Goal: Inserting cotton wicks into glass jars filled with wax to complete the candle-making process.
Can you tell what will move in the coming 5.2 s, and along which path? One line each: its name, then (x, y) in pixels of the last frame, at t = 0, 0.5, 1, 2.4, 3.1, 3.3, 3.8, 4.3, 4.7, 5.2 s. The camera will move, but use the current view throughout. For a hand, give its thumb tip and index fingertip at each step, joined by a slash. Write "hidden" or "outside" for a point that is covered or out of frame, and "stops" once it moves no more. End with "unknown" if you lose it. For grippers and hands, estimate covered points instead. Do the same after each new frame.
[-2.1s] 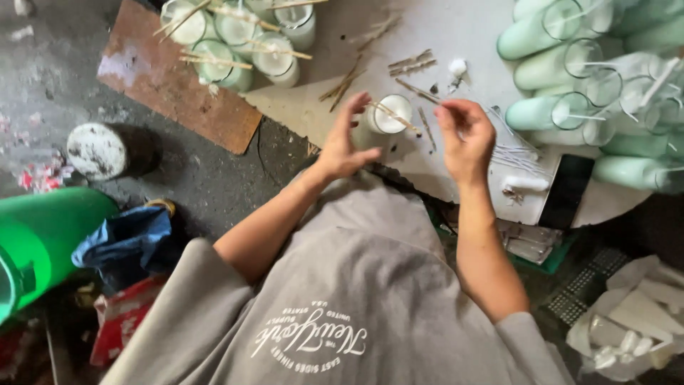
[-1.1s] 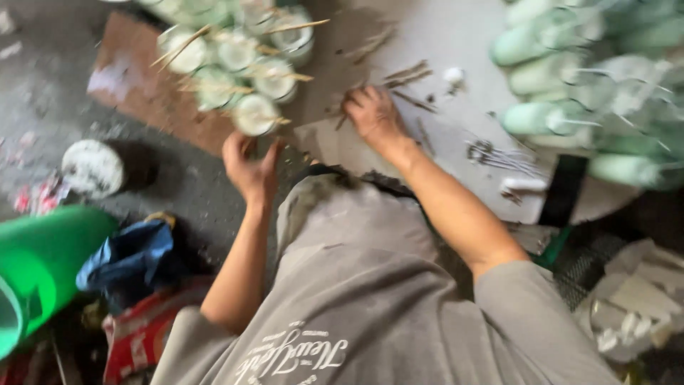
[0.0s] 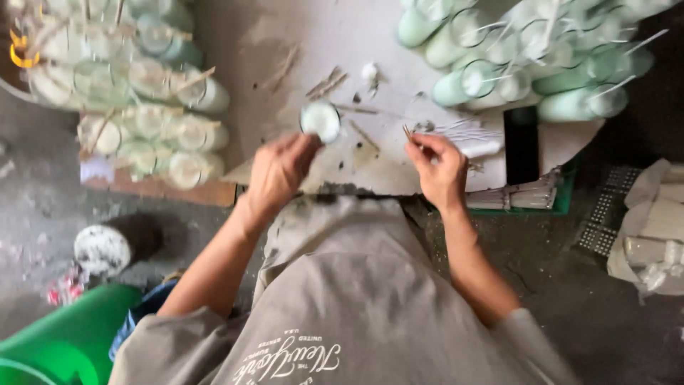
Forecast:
green glass jar of wax: (320, 122) (332, 168) (332, 168) (332, 168) (332, 168) (309, 155) (228, 101) stops
green glass jar of wax: hidden hidden hidden hidden hidden hidden hidden hidden (318, 105) (329, 164)
wooden wick holder stick: (409, 135) (332, 165) (325, 149) (310, 168) (304, 179) (297, 162) (223, 101) (229, 102) stops
left hand: (317, 152)/(315, 150) (339, 160)/(324, 140) (334, 141)/(327, 129) (320, 164)/(318, 159) (312, 162)/(294, 163) (279, 171)/(268, 177) (307, 78)/(297, 65) outside (307, 134)/(302, 138) (322, 188)/(316, 189)
right hand: (407, 145)/(414, 139) (356, 158)/(354, 150) (345, 152)/(337, 148) (331, 170)/(326, 168) (331, 203)/(340, 142) (297, 174)/(306, 135) (267, 93)/(256, 84) (353, 105)/(341, 89) (357, 89)/(346, 78) (336, 100)/(340, 90)

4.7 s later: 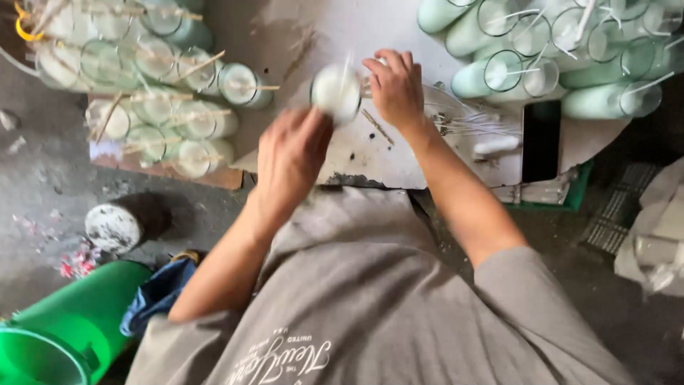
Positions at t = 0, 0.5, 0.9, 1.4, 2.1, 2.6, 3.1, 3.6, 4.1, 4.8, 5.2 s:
green glass jar of wax: (336, 92) (343, 153) (346, 151) (346, 151) (346, 151) (346, 151) (346, 151) (346, 151) (256, 130) (252, 122) (252, 122)
wooden wick holder stick: hidden (350, 78) (355, 101) (366, 107) (375, 129) (341, 137) (328, 140) (343, 153) (251, 131) (250, 123) (250, 123)
left hand: (324, 123)/(319, 128) (335, 178)/(329, 178) (320, 110)/(320, 107) (312, 119)/(310, 113) (367, 140)/(366, 116) (333, 138)/(329, 135) (331, 146)/(331, 137) (317, 148)/(299, 144) (262, 186)/(258, 186) outside (409, 48)/(395, 53)
right hand: (375, 75)/(364, 62) (352, 85)/(357, 74) (366, 91)/(365, 89) (377, 111)/(374, 108) (389, 130)/(386, 124) (363, 144)/(355, 146) (329, 145)/(327, 138) (376, 153)/(368, 132) (256, 151)/(251, 112) (384, 92)/(375, 82) (435, 148)/(437, 138)

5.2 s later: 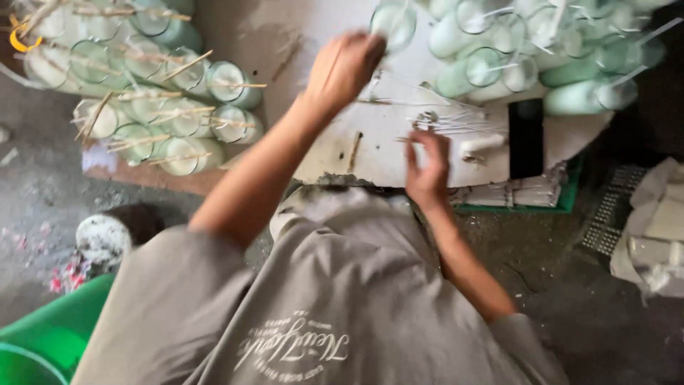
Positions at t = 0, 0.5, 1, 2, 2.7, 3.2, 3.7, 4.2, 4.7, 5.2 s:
green glass jar of wax: (392, 26) (318, 152) (311, 158) (311, 158) (311, 158) (289, 160) (232, 164) stops
green glass jar of wax: hidden hidden hidden hidden hidden hidden hidden hidden (391, 115) (364, 156)
wooden wick holder stick: (409, 139) (345, 132) (301, 138) (296, 149) (302, 150) (286, 162) (234, 160) stops
wooden wick holder stick: (354, 152) (354, 152) (354, 152) (354, 152) (354, 152) (354, 152) (354, 152) (374, 171) (412, 170) (393, 163)
left hand: (382, 52)/(368, 57) (311, 183)/(306, 152) (304, 136)/(298, 129) (299, 153)/(295, 144) (298, 152)/(302, 143) (269, 195)/(266, 191) (270, 214)/(272, 207) (415, 106)/(424, 82) (379, 138)/(379, 134) (383, 165)/(378, 157)
right hand: (410, 146)/(412, 136) (356, 144)/(358, 134) (318, 152)/(306, 148) (307, 155)/(305, 154) (310, 156)/(310, 155) (281, 180)/(283, 143) (254, 174)/(268, 156) (380, 163)/(376, 165) (418, 167)/(418, 161) (405, 167)/(415, 165)

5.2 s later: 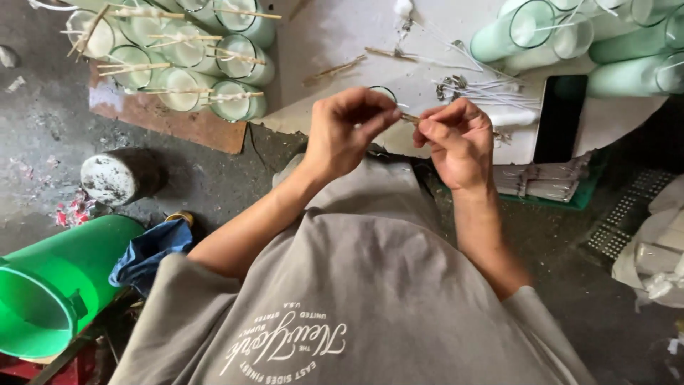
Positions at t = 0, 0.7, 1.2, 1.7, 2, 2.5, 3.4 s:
wooden wick holder stick: (409, 118) (440, 108) (444, 134) (445, 124) (425, 103) (427, 106) (364, 97)
left hand: (398, 115)/(394, 105) (412, 107)/(414, 85) (438, 116)/(447, 104) (432, 112)/(446, 98) (388, 120)/(422, 83) (393, 123)/(418, 106) (358, 100)/(358, 93)
right hand: (422, 123)/(433, 122) (440, 116)/(443, 105) (448, 127)/(448, 123) (437, 124)/(443, 115) (429, 115)/(429, 111) (436, 115)/(433, 110) (381, 116)/(367, 103)

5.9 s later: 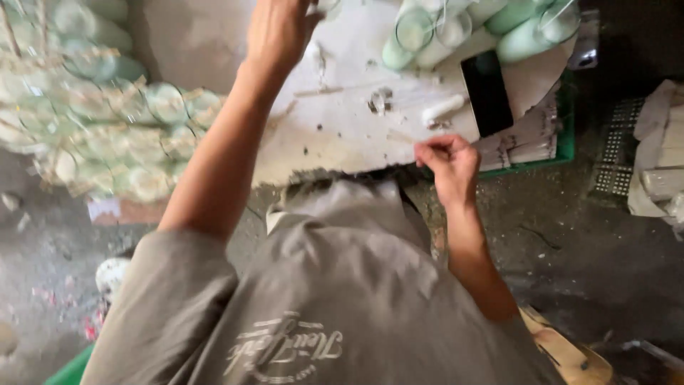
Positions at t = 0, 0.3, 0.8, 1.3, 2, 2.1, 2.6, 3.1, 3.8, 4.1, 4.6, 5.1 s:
green glass jar of wax: (326, 7) (322, 118) (323, 128) stops
wooden wick holder stick: (404, 137) (394, 125) (341, 131) (363, 106) (320, 47) stops
wooden wick holder stick: (277, 120) (277, 120) (277, 120) (277, 119) (277, 117) (273, 121) (311, 45) (350, 79) (298, 138) (330, 121) (311, 132) (288, 132)
left hand: (314, 15)/(314, 1) (322, 144)/(319, 136) (326, 134)/(320, 124) (312, 107)/(312, 96) (242, 156)/(242, 152) (239, 165)/(241, 160) (292, 135)/(289, 127) (277, 135)/(280, 125) (302, 140)/(300, 126) (313, 122)/(322, 109) (304, 123)/(305, 122) (295, 125)/(293, 129)
right hand: (417, 147)/(425, 144) (403, 138)/(412, 136) (345, 151)/(338, 149) (371, 123)/(371, 118) (292, 108)/(287, 101) (289, 120)/(279, 107) (325, 80)/(327, 63) (374, 101)/(368, 86) (317, 149)/(309, 144) (353, 128)/(342, 120) (340, 127)/(326, 123) (305, 132)/(298, 129)

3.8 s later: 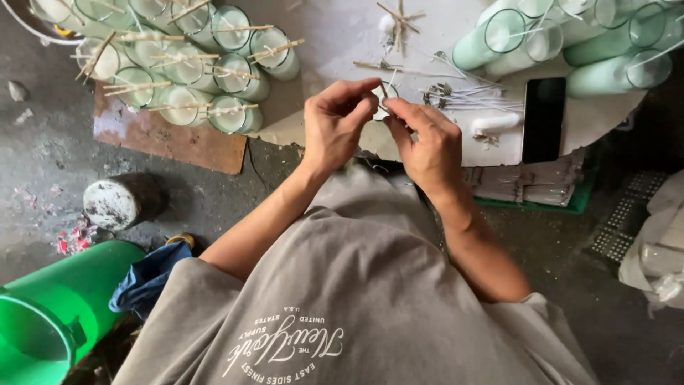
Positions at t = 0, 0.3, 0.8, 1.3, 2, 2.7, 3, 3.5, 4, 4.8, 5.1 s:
green glass jar of wax: (383, 102) (383, 102) (383, 102) (383, 102) (383, 102) (285, 100) (274, 94) (269, 90) stops
green glass jar of wax: hidden hidden hidden hidden hidden hidden hidden hidden outside (360, 122) (366, 122)
wooden wick holder stick: (384, 92) (415, 86) (384, 95) (361, 88) (367, 90) (285, 93) (278, 89) stops
wooden wick holder stick: (376, 66) (376, 66) (376, 66) (376, 66) (376, 66) (376, 66) (376, 66) (363, 64) (376, 74) (382, 66) (386, 86)
left hand: (376, 99)/(380, 83) (387, 86)/(402, 74) (374, 86)/(374, 86) (362, 85)/(358, 89) (358, 90)/(364, 82) (156, 30)/(141, 43) outside/(143, 8) outside outside (353, 150)/(349, 150) (356, 152)/(363, 119)
right hand: (387, 113)/(384, 105) (426, 104)/(420, 92) (408, 101)/(395, 93) (373, 95)/(366, 90) (377, 101)/(378, 101) (288, 117)/(279, 75) (280, 113)/(289, 79) (371, 63)/(363, 52) (401, 29)/(402, 29) (381, 91)/(386, 93) (378, 95)/(385, 97)

